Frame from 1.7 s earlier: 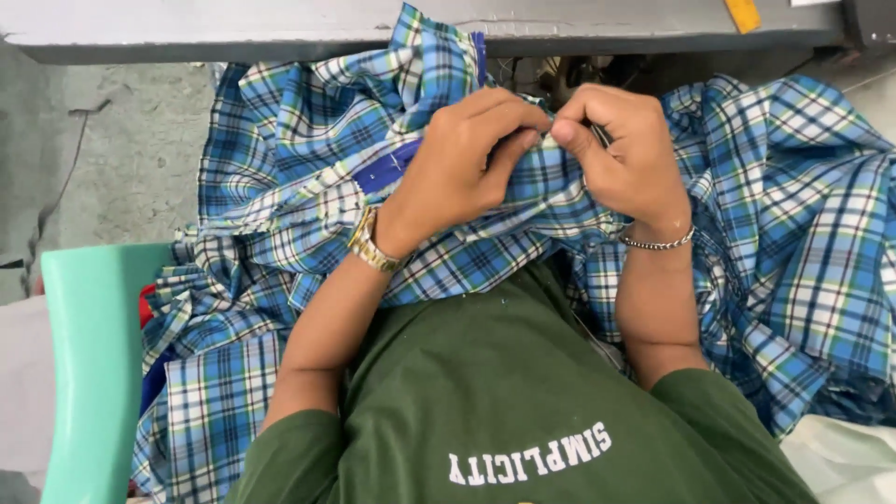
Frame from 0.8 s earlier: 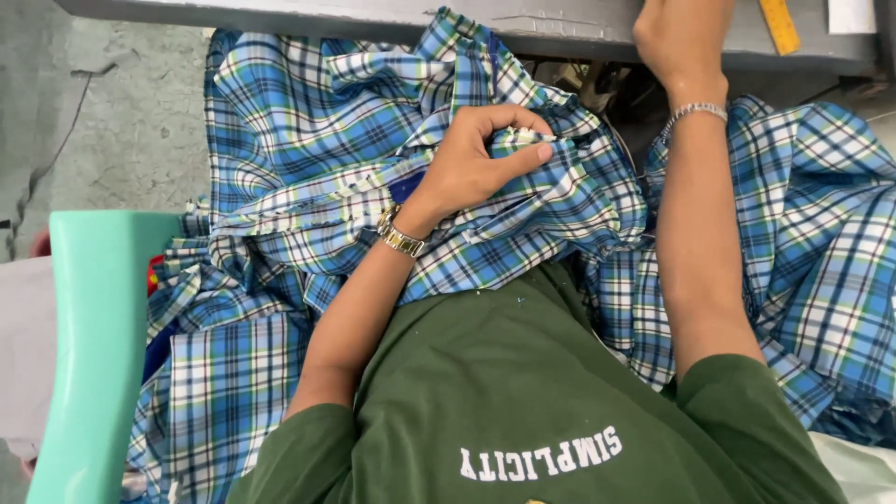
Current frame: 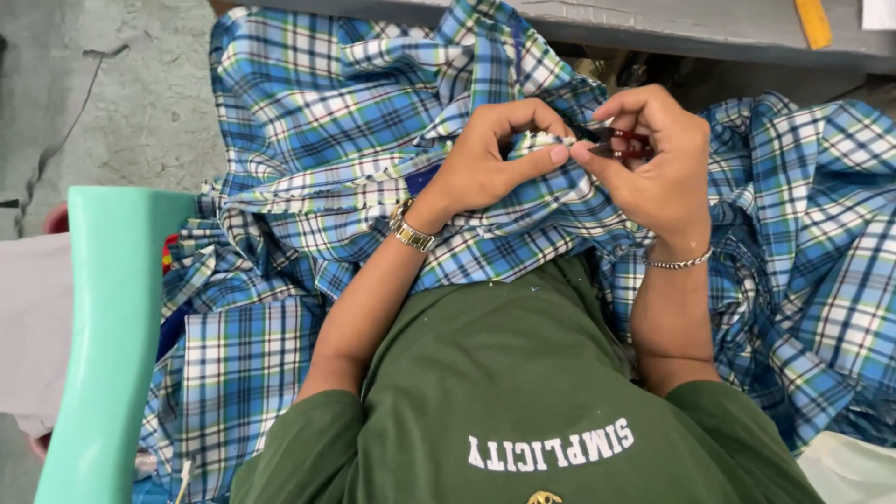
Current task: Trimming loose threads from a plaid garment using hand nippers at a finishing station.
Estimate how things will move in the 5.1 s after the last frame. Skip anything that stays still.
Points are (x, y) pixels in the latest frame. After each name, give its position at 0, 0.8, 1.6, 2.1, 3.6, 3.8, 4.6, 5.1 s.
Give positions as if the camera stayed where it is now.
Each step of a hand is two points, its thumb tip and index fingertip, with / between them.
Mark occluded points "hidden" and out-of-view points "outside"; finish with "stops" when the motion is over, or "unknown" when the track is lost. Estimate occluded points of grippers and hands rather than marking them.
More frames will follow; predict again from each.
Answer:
blue plaid garment: (399, 161) (408, 161) (400, 160) (415, 136) (441, 168) (485, 155) (478, 157) (447, 143)
red-handled thread nippers: (610, 141) (595, 166) (581, 175) (570, 178) hidden hidden hidden hidden
left hand: (568, 148)/(571, 150) (556, 166)/(566, 153) (549, 177)/(564, 164) (535, 165)/(551, 170) (542, 161)/(552, 183) (528, 177)/(518, 201) (435, 124)/(426, 157) (443, 96)/(451, 103)
right hand: (570, 143)/(600, 121) (590, 170)/(601, 161) (575, 181)/(588, 168) (574, 187)/(579, 169) unknown

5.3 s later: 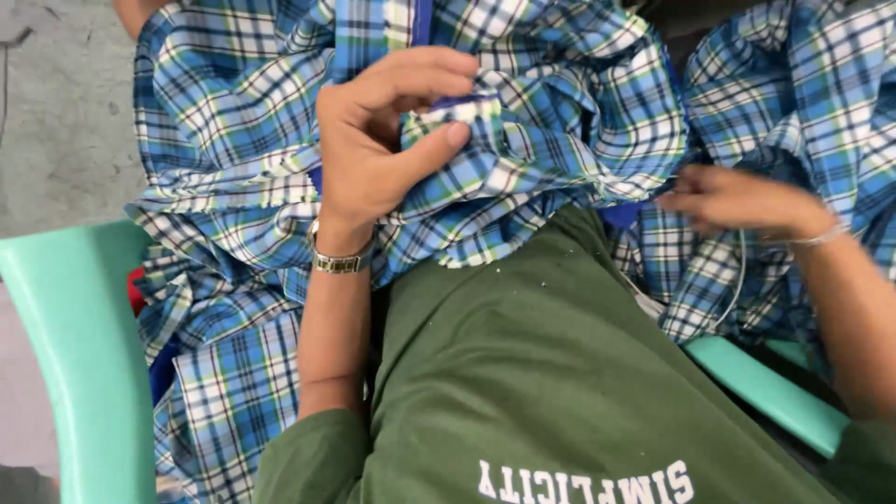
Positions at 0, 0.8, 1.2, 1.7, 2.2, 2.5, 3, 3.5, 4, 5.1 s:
blue plaid garment: (413, 147) (391, 155) (369, 157) (368, 173) (380, 169) (384, 172) (374, 179) (367, 177) (361, 166) (362, 183)
red-handled thread nippers: hidden hidden hidden (562, 247) (551, 189) (549, 192) (548, 199) (545, 200) (557, 181) (548, 199)
left hand: (464, 120)/(462, 93) (511, 162)/(513, 173) (508, 159)/(512, 172) (518, 185)/(526, 185) (508, 187)/(525, 193) (509, 186)/(525, 199) (515, 218)/(534, 207) (514, 218)/(529, 199) (515, 228)/(522, 211) (523, 232)/(529, 208)
right hand: (657, 204)/(669, 214) (684, 76)/(712, 96) outside/(743, 31) (539, 287)/(526, 232) (527, 200)/(540, 185) (530, 197)/(542, 188) (526, 206)/(540, 194) (527, 206)/(542, 192) (529, 197)/(551, 169) (529, 210)/(546, 188)

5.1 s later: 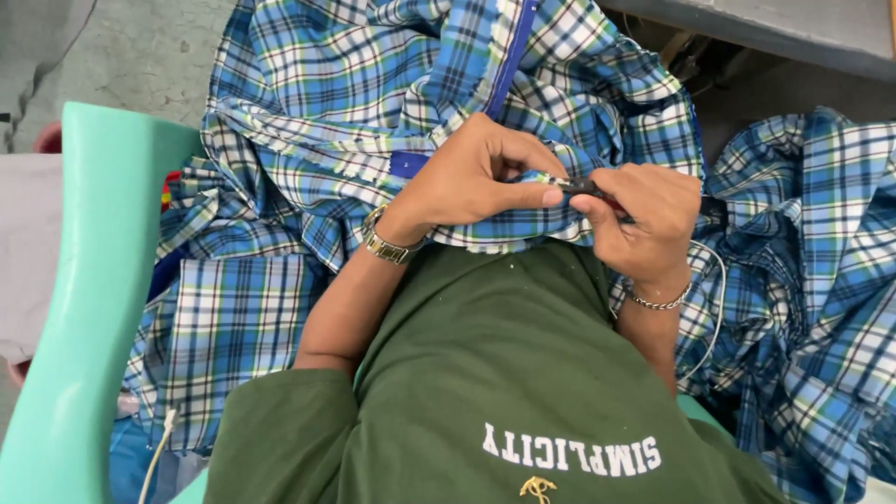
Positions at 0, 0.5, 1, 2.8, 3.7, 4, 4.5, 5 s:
blue plaid garment: (441, 119) (444, 119) (455, 114) (479, 130) (464, 15) outside outside outside
red-handled thread nippers: (588, 190) (588, 187) (592, 182) (603, 9) outside outside outside outside
left hand: (568, 199)/(578, 181) (578, 200)/(586, 179) (579, 196)/(588, 169) (601, 59)/(593, 53) outside outside outside outside
right hand: (571, 193)/(587, 184) (578, 191)/(594, 185) (579, 179)/(592, 185) (591, 52)/(605, 51) outside outside outside outside

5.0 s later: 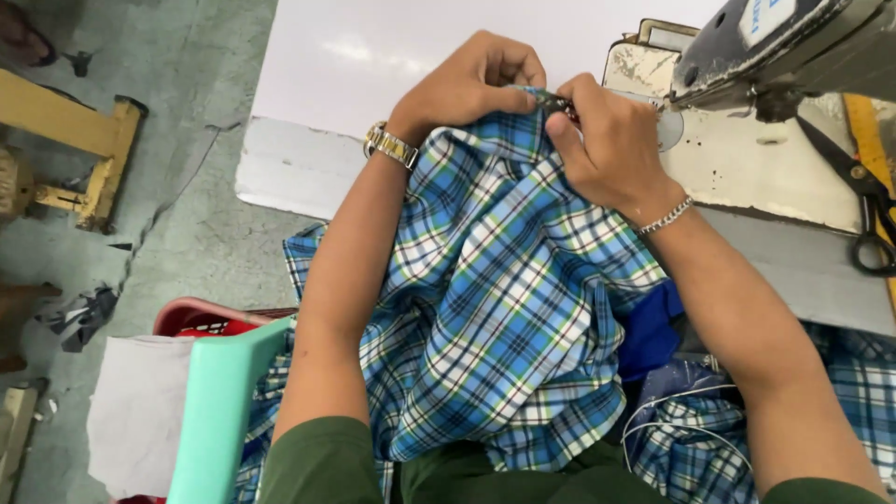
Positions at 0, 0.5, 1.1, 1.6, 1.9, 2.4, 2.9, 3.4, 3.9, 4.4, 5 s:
blue plaid garment: (490, 301) (497, 296) (501, 295) (498, 293) (502, 296) (499, 297) (497, 298) (496, 299) (499, 300) (499, 307) (511, 287)
red-handled thread nippers: (559, 105) (557, 100) (554, 102) (553, 103) (553, 109) (562, 105) (547, 108) (546, 109) (542, 112) (566, 124) (596, 95)
left hand: (547, 98)/(544, 108) (535, 98)/(541, 112) (534, 94)/(539, 115) (539, 129)/(543, 125) (541, 134)/(535, 127) (543, 136)/(539, 128) (544, 140)/(543, 130) (543, 141)/(543, 128) (546, 139)/(547, 132) (535, 129)/(542, 121) (493, 112)/(489, 125)
right hand: (549, 127)/(568, 114) (544, 113)/(568, 110) (550, 115)/(567, 112) (545, 116)/(562, 116) (542, 115)/(565, 121) (545, 118)/(566, 119) (540, 114)/(566, 122) (541, 116)/(564, 119) (542, 114)/(565, 126) (543, 140)/(592, 146) (565, 93)/(572, 88)

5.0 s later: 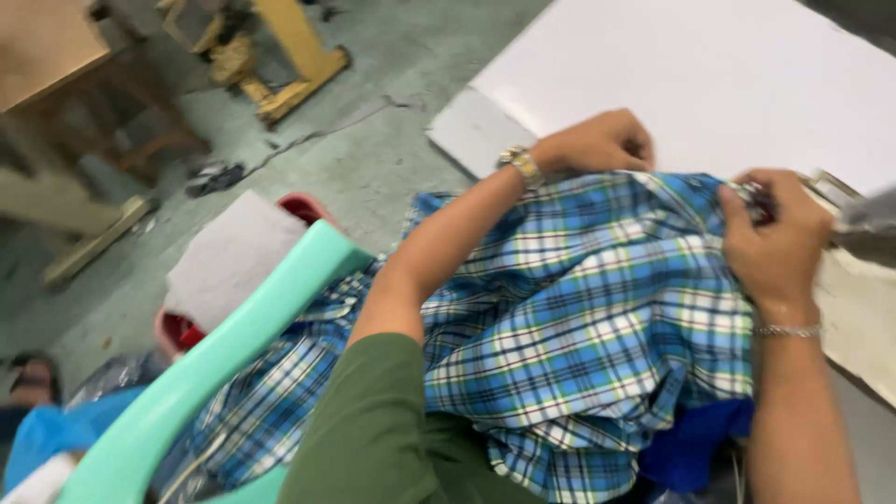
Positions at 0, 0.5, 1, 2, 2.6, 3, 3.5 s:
blue plaid garment: (588, 322) (599, 307) (613, 294) (587, 313) (587, 318) (594, 316) (603, 319)
red-handled thread nippers: (756, 200) hidden hidden (763, 199) (737, 159) (714, 181) (720, 178)
left hand: (661, 170)/(649, 180) (648, 210)/(651, 221) (690, 103)/(658, 83) (706, 178)/(668, 167) (696, 171)/(674, 176) (700, 172)/(686, 181) (698, 177)/(690, 185)

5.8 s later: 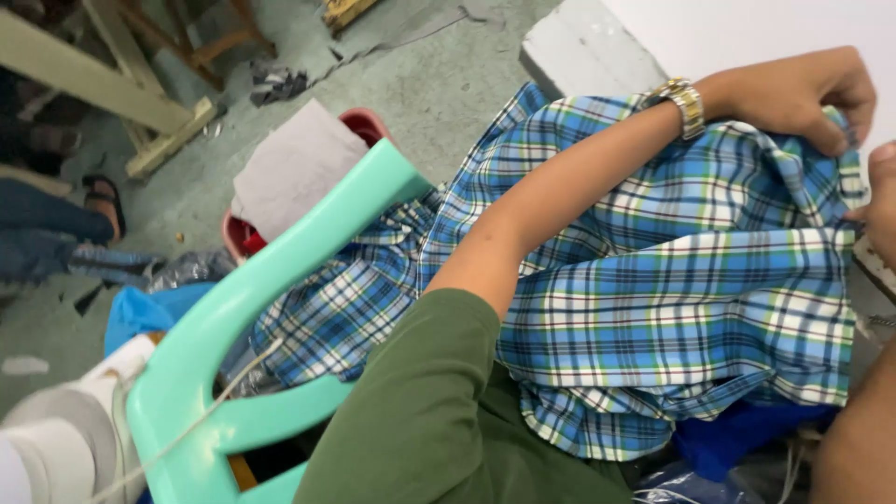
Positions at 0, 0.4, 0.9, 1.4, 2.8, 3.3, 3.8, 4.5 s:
blue plaid garment: (679, 287) (649, 291) (652, 295) (652, 291) hidden (643, 297) (659, 290) (672, 292)
left hand: (854, 151)/(849, 153) (861, 178)/(854, 172) (862, 147)/(855, 162) (866, 161)/(852, 164) unknown
right hand: (853, 186)/(869, 164) outside (888, 171)/outside outside (895, 177)/outside outside outside outside

